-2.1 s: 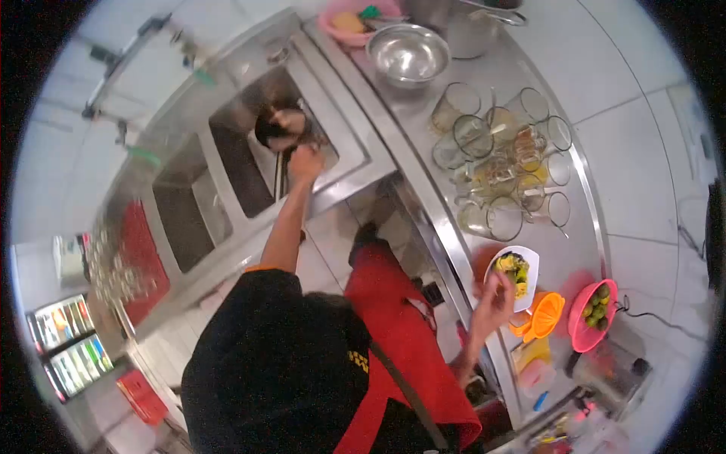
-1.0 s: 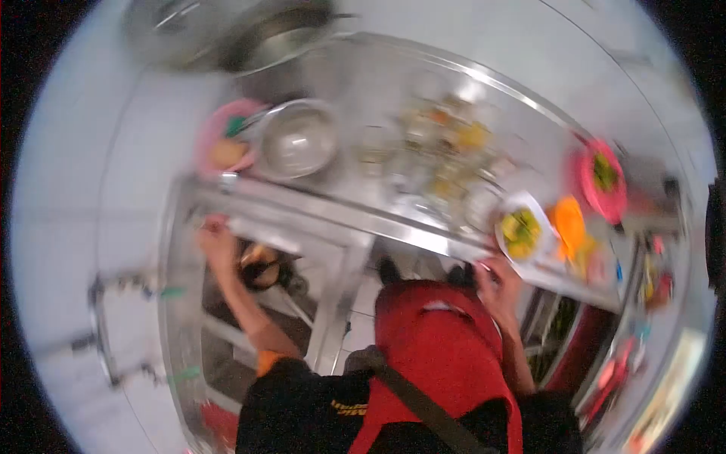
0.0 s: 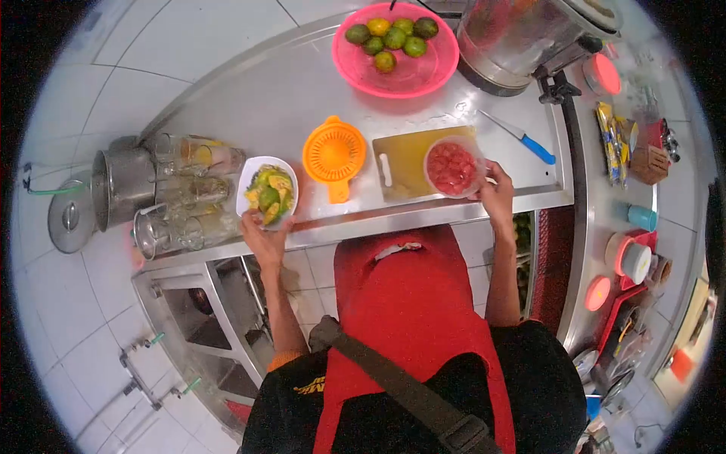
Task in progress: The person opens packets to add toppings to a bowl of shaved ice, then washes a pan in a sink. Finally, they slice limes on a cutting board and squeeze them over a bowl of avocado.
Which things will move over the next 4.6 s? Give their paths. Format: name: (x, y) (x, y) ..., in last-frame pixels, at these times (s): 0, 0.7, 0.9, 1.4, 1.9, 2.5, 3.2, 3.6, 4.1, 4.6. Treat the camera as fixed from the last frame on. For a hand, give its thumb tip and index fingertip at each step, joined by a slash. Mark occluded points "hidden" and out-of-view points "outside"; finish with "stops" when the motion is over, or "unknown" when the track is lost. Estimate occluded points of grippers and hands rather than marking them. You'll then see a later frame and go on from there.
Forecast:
clear plastic tub of red cubes: (453, 167) (521, 203) (555, 230) (621, 259) (643, 267) (619, 210) (612, 208) stops
pink lid with yellow label: (598, 293) (598, 293) (603, 289) (638, 292) (646, 284) (630, 209) stops
blue-handled knife: (523, 137) (523, 137) (523, 137) (523, 137) (523, 137) (523, 137) (520, 137) (505, 142) (516, 172) (451, 195)
green lime: (395, 39) (395, 39) (395, 39) (395, 39) (395, 39) (395, 39) (395, 39) (393, 37) (434, 129) (439, 156)
white bowl of lime peels: (268, 192) (258, 173) stops
left hand: (292, 218)/(257, 209) (519, 172)/(538, 184) (559, 198)/(568, 214) (631, 243)/(630, 252) (647, 285)/(649, 248) (552, 234)/(564, 205) (346, 184)/(327, 176) (402, 61)/(396, 40) (442, 140)/(432, 111) (439, 165)/(439, 148)
right hand: (478, 171)/(479, 159) (577, 245)/(581, 240) (601, 281)/(614, 304) (629, 293)/(656, 295) (643, 292)/(654, 273) (609, 202)/(632, 206) (536, 158)/(541, 147) (522, 163)/(527, 157) (511, 179)/(513, 178) (451, 201)/(456, 206)

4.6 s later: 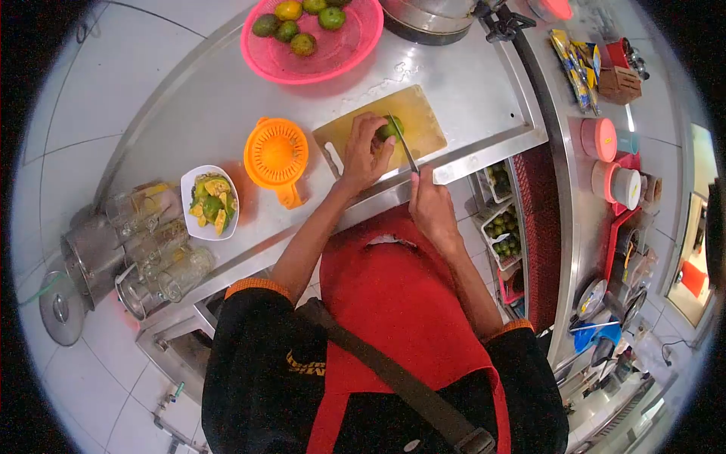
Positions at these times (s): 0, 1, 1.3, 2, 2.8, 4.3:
blue-handled knife: (413, 168) (389, 128) (411, 178) (436, 182) (393, 172) (394, 185)
green lime: (389, 128) (388, 125) (388, 126) (406, 118) stops
bright green lime: (331, 18) (331, 18) (331, 18) (336, 43) (364, 137) (363, 135)
left hand: (391, 139)/(385, 121) (385, 134)/(381, 119) (387, 120)/(379, 101) (349, 58)/(326, 38) (366, 150)/(360, 136) (360, 130)/(351, 116)
right hand: (414, 175)/(421, 178) (393, 151)/(400, 148) (412, 187)/(420, 186) (436, 195)/(444, 197) (397, 187)/(408, 187) (395, 194)/(407, 192)

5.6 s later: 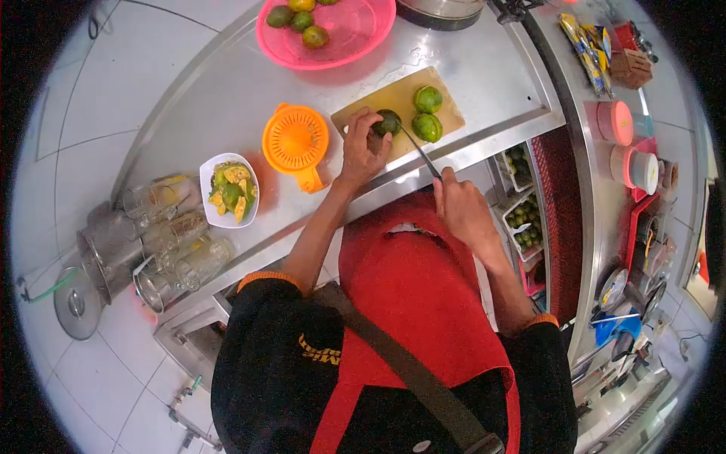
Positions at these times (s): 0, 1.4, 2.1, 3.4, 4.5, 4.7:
blue-handled knife: (433, 170) (390, 122) (461, 194) (507, 72) stops
dark green lime: (386, 123) (382, 119) (381, 116) (294, 135) stops
left hand: (387, 136)/(379, 117) (374, 122)/(366, 109) (383, 127)/(370, 106) (283, 164)/(265, 147) (292, 164)/(277, 148) (289, 161)/(278, 146)
right hand: (437, 180)/(447, 184) (387, 133)/(399, 133) (454, 188)/(463, 189) (301, 148)/(276, 130) (280, 144)/(291, 133) (271, 130)/(287, 126)

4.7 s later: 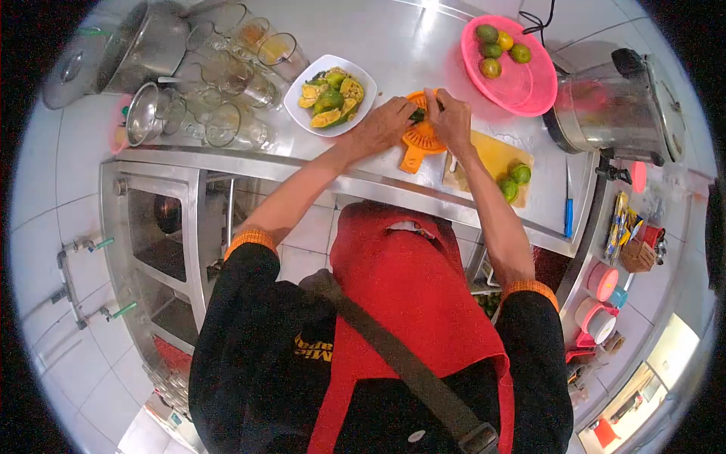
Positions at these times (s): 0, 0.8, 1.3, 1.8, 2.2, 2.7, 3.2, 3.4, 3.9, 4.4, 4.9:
green lime: (520, 174) (520, 174) (461, 127) (417, 114) (420, 109) (416, 110) (412, 119) (406, 124) (423, 132) (415, 121) (422, 120)
dark green lime: (421, 113) (341, 93) (316, 90) stops
left hand: (411, 125)/(414, 107) (348, 104)/(340, 88) (467, 127)/(466, 125) (409, 126)/(414, 98) (409, 111)/(405, 101) (407, 109)/(408, 98) (405, 123)/(410, 109) (407, 129)/(410, 114) (399, 135)/(416, 113) (407, 125)/(415, 118) (406, 131)/(416, 114)
right hand: (425, 93)/(436, 103) (459, 118)/(462, 115) (466, 140)/(476, 111) (433, 128)/(432, 101) (422, 113)/(432, 103) (421, 115)/(428, 107) (422, 118)/(430, 117) (418, 120)/(428, 121) (424, 131)/(435, 127) (423, 114)/(428, 114) (428, 129)/(431, 120)

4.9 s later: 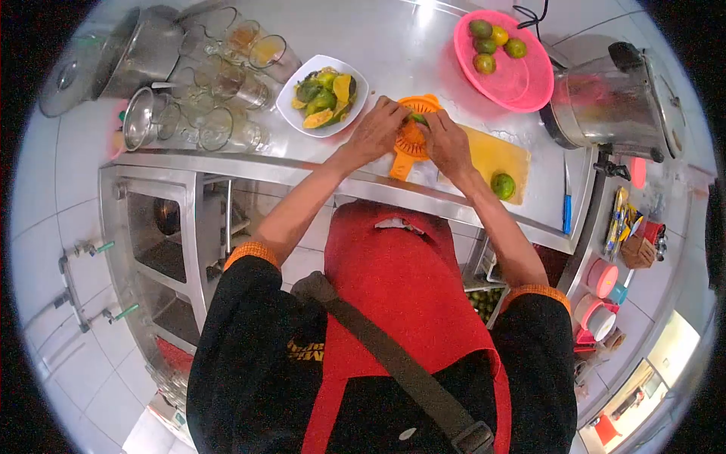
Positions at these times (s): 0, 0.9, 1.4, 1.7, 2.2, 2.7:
bright green lime: (503, 186) (506, 187) (436, 120) (420, 126) (417, 122) (409, 127)
left hand: (399, 130)/(408, 112) (416, 166)/(416, 158) (422, 135)/(430, 107) (401, 137)/(412, 109) (403, 125)/(402, 114) (400, 138)/(401, 119)
right hand: (421, 127)/(424, 118) (497, 175)/(511, 173) (445, 135)/(449, 109) (431, 136)/(434, 114) (421, 127)/(432, 120) (410, 114)/(422, 114)

